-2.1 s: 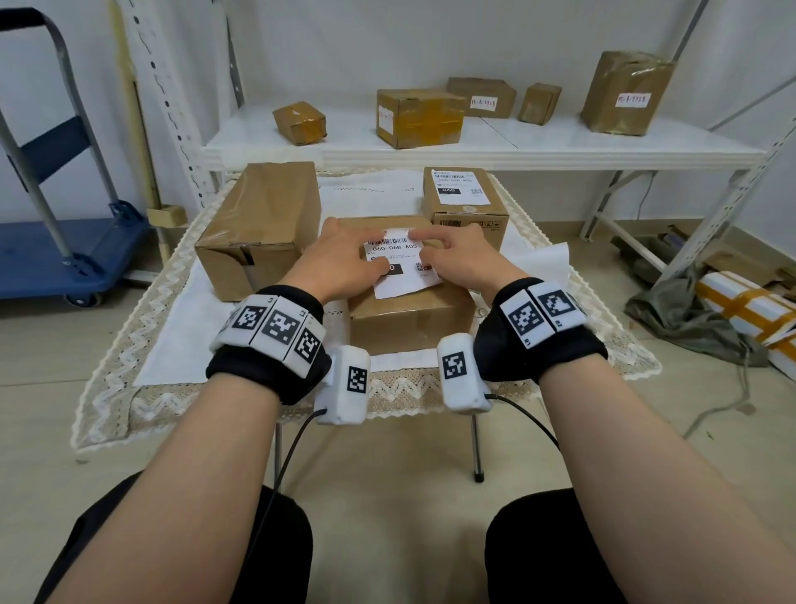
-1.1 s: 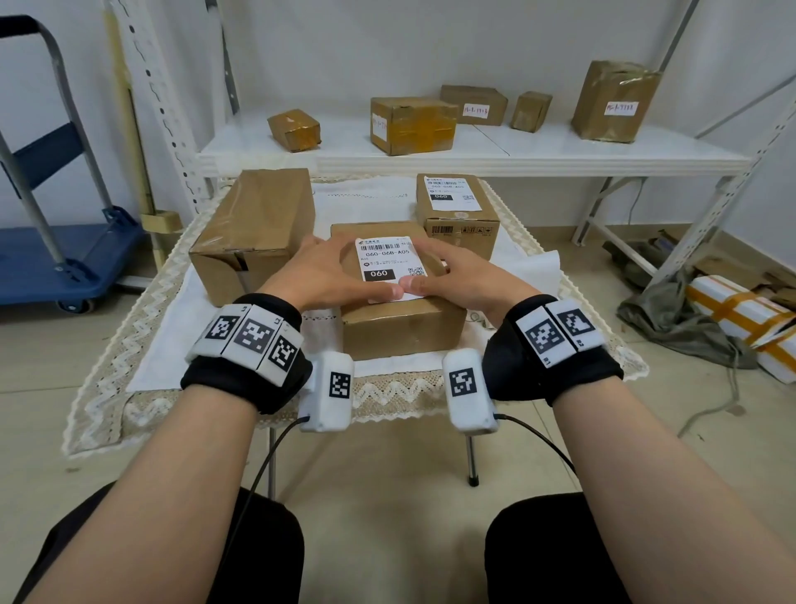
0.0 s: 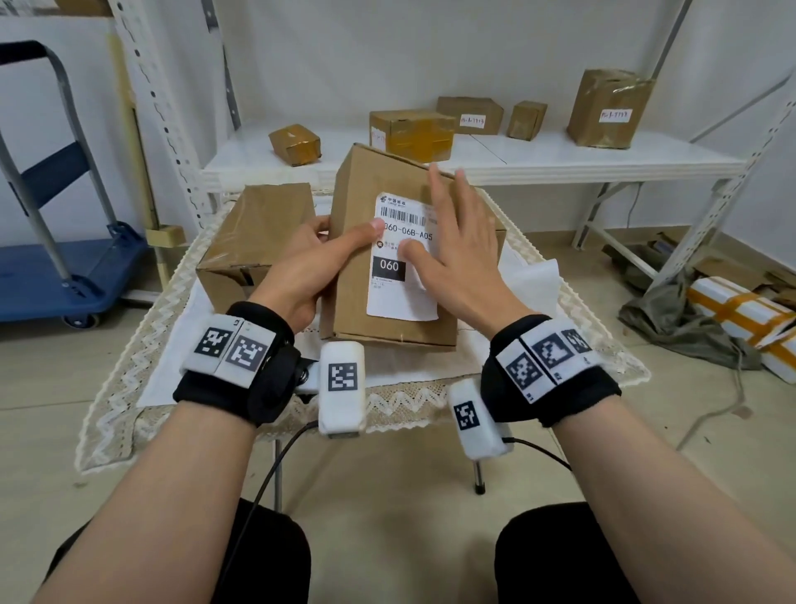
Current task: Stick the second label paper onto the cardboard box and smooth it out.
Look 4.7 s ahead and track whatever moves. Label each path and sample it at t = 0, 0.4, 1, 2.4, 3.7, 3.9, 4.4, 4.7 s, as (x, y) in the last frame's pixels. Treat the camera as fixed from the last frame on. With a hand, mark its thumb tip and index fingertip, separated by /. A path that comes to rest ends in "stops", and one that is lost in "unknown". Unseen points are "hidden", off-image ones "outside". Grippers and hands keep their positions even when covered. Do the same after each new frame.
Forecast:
flat cardboard box with shipping label: (391, 247) (400, 261) (393, 247) (397, 254) (408, 258) stops
left hand: (383, 222)/(360, 221) (400, 215)/(383, 217) (388, 205)/(365, 208) (399, 192)/(385, 208) (413, 208)/(407, 205) (418, 211)/(408, 203) (407, 211)/(400, 209) (415, 218)/(408, 205)
right hand: (403, 239)/(435, 164) (418, 211)/(448, 150) (402, 209)/(448, 148) (409, 196)/(439, 137) (419, 167)/(460, 115) (423, 153)/(468, 102) (423, 172)/(460, 123) (424, 163)/(470, 112)

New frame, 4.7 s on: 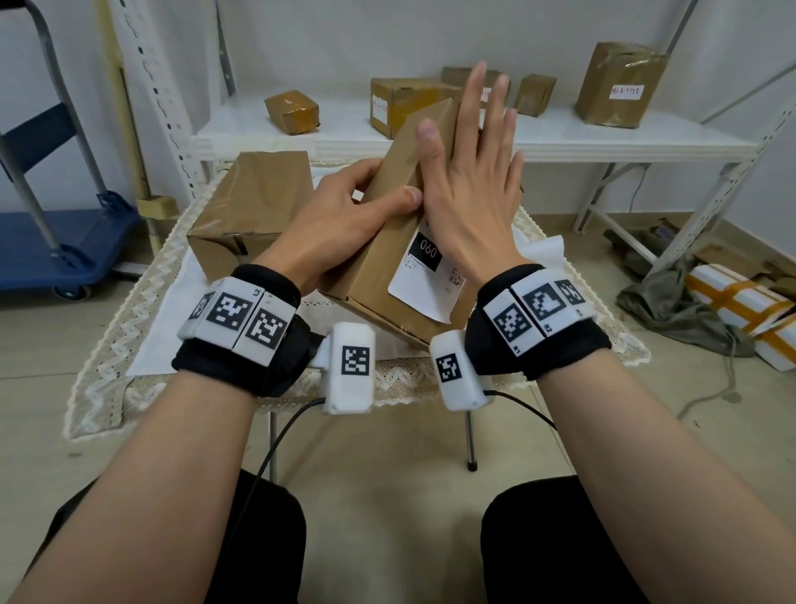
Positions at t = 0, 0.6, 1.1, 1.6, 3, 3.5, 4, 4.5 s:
flat cardboard box with shipping label: (410, 225) (402, 224) (393, 207) (385, 191) (349, 144) (396, 205) (411, 206) (429, 206)
left hand: (418, 185)/(411, 172) (402, 180)/(396, 173) (377, 170)/(382, 171) (356, 153)/(365, 163) (316, 131)/(292, 137) (349, 142)/(337, 148) (446, 204)/(385, 144) (405, 198)/(343, 155)
right hand: (429, 125)/(481, 71) (432, 149)/(479, 99) (432, 150)/(481, 100) (431, 150)/(481, 101) (390, 183)/(442, 128) (417, 176)/(418, 186) (431, 170)/(449, 188) (445, 171)/(474, 191)

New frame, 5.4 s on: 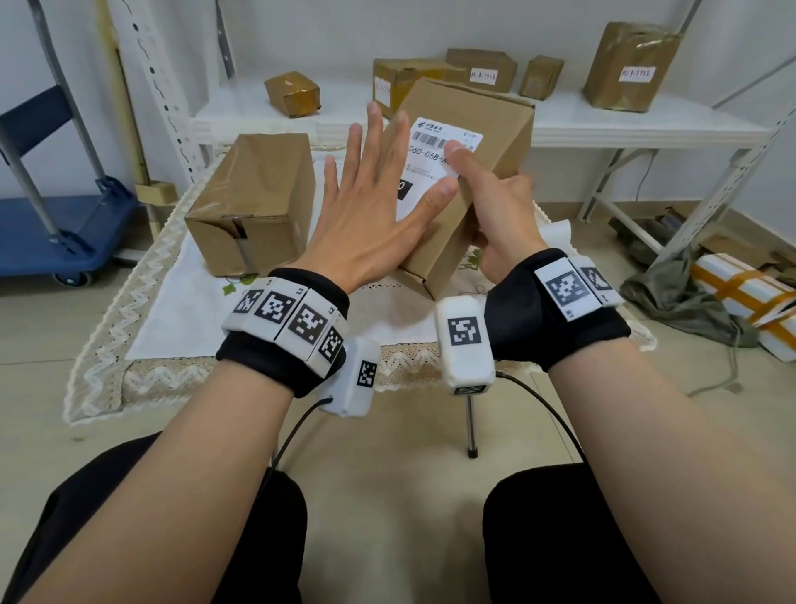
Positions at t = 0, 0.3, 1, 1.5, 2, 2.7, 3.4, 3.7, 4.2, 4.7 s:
flat cardboard box with shipping label: (442, 187) (422, 186) (416, 194) (443, 174) (428, 190) (427, 195) (423, 198) (438, 189) (435, 197) (435, 200)
left hand: (445, 184)/(402, 113) (453, 197)/(416, 125) (472, 213)/(431, 132) (486, 246)/(445, 154) (473, 223)/(427, 139) (472, 221)/(425, 140) (453, 214)/(408, 133) (445, 215)/(398, 137) (446, 209)/(396, 133) (431, 203)/(375, 130)
right hand: (448, 143)/(486, 170) (437, 138)/(470, 164) (437, 148)/(467, 178) (471, 145)/(496, 182) (449, 141)/(470, 179) (452, 141)/(467, 182) (441, 148)/(445, 167) (455, 136)/(467, 167) (456, 143)/(472, 170) (458, 144)/(476, 166)

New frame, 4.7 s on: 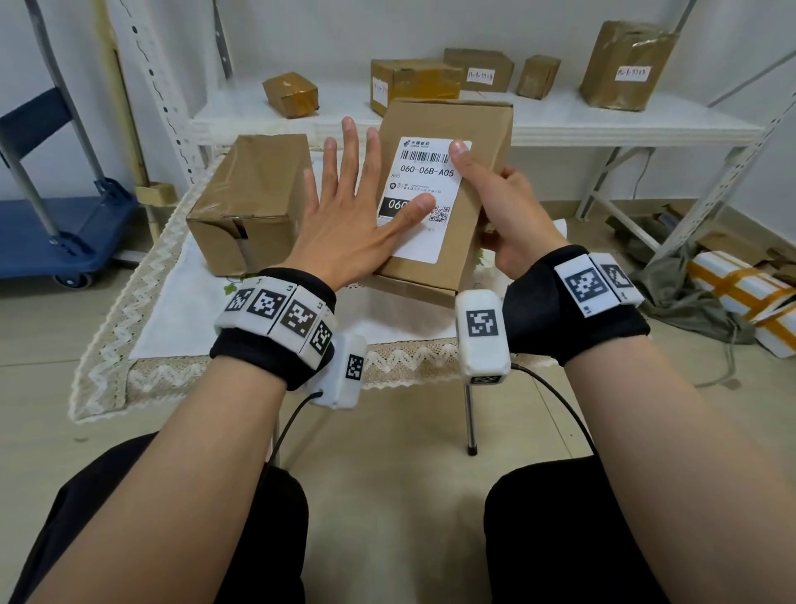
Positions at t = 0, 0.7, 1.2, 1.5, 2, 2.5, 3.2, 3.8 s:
flat cardboard box with shipping label: (433, 199) (423, 203) (443, 193) (447, 190) (443, 189) (427, 180) (418, 180) (374, 144)
left hand: (429, 203)/(373, 131) (420, 193)/(362, 125) (464, 227)/(418, 150) (437, 212)/(389, 146) (441, 205)/(391, 140) (375, 147)/(346, 156) (376, 148)/(350, 158) (337, 125)/(306, 140)
right hand: (455, 144)/(472, 166) (445, 147)/(460, 167) (467, 143)/(487, 177) (472, 140)/(494, 174) (469, 140)/(486, 171) (465, 138)/(456, 158) (428, 149)/(486, 105) (393, 183)/(435, 131)

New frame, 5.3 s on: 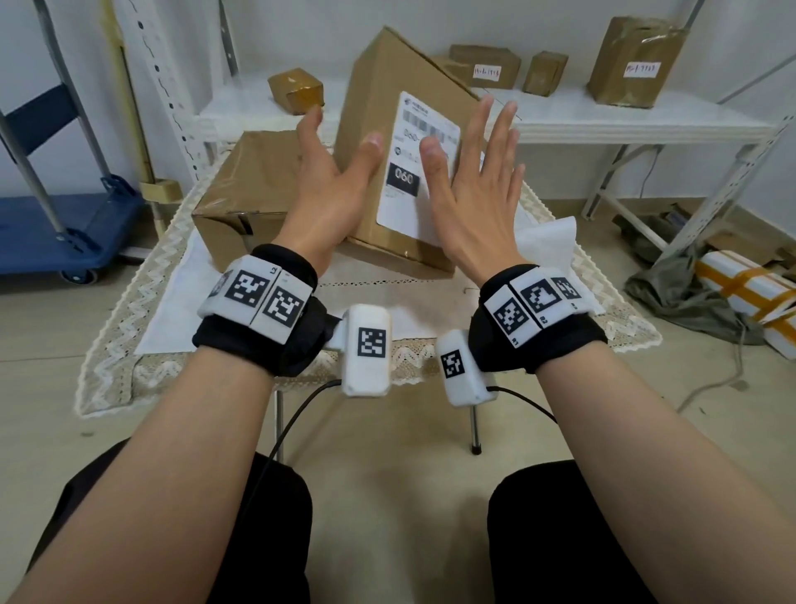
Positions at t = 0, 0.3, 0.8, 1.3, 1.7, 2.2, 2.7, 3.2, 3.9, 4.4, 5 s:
flat cardboard box with shipping label: (405, 153) (433, 168) (430, 161) (430, 177) (434, 172) (426, 171) (419, 174) (379, 134) (385, 154) (402, 175) (401, 194)
left hand: (387, 131)/(323, 106) (418, 137)/(357, 105) (385, 133)/(323, 112) (396, 140)/(326, 110) (416, 136)/(343, 99) (399, 160)/(328, 144) (404, 156)/(332, 150) (329, 120)/(276, 133) (357, 133)/(347, 149) (383, 185)/(381, 187) (385, 201)/(378, 213)
right hand: (429, 144)/(489, 99) (427, 145)/(480, 96) (454, 138)/(515, 98) (458, 132)/(522, 91) (457, 129)/(518, 83) (399, 163)/(433, 105) (394, 161)/(427, 106) (412, 161)/(466, 117) (429, 180)/(426, 189) (430, 192)/(439, 204) (421, 198)/(432, 216)

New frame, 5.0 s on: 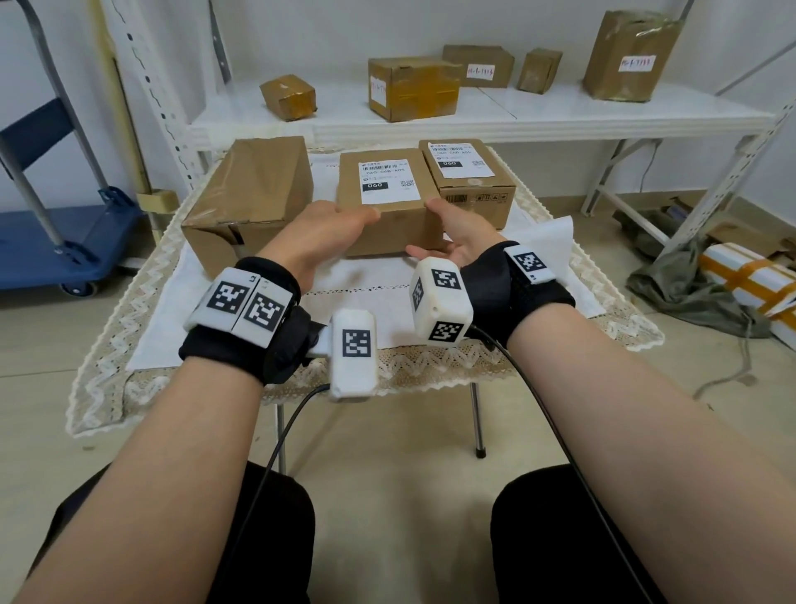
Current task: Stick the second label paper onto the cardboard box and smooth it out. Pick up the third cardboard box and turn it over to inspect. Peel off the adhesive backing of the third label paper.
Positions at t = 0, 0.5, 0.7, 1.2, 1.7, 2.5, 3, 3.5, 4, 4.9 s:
flat cardboard box with shipping label: (388, 201) (380, 183) stops
long taped cardboard box: (249, 204) (249, 204) (249, 204) (257, 209) (266, 217) (349, 237) (370, 300) (354, 273) (374, 263) (374, 263)
curled white label paper: (545, 240) (545, 240) (545, 240) (545, 240) (545, 240) (545, 240) (545, 240) (545, 240) (545, 240) (513, 234)
left hand: (377, 206)/(371, 218) (363, 190)/(358, 179) (295, 155)/(302, 141) (228, 175)/(193, 178) (265, 203)/(257, 208) (338, 211)/(346, 234) (342, 244)/(339, 279) (327, 229)/(338, 262) (317, 140)/(321, 144) (480, 177)/(475, 188)
right hand: (415, 202)/(427, 220) (422, 210)/(421, 208) (386, 208)/(381, 212) (301, 210)/(305, 231) (304, 191)/(321, 206) (401, 185)/(433, 219) (409, 231)/(418, 257) (396, 242)/(397, 263) (524, 183)/(507, 181) (523, 228)/(542, 222)

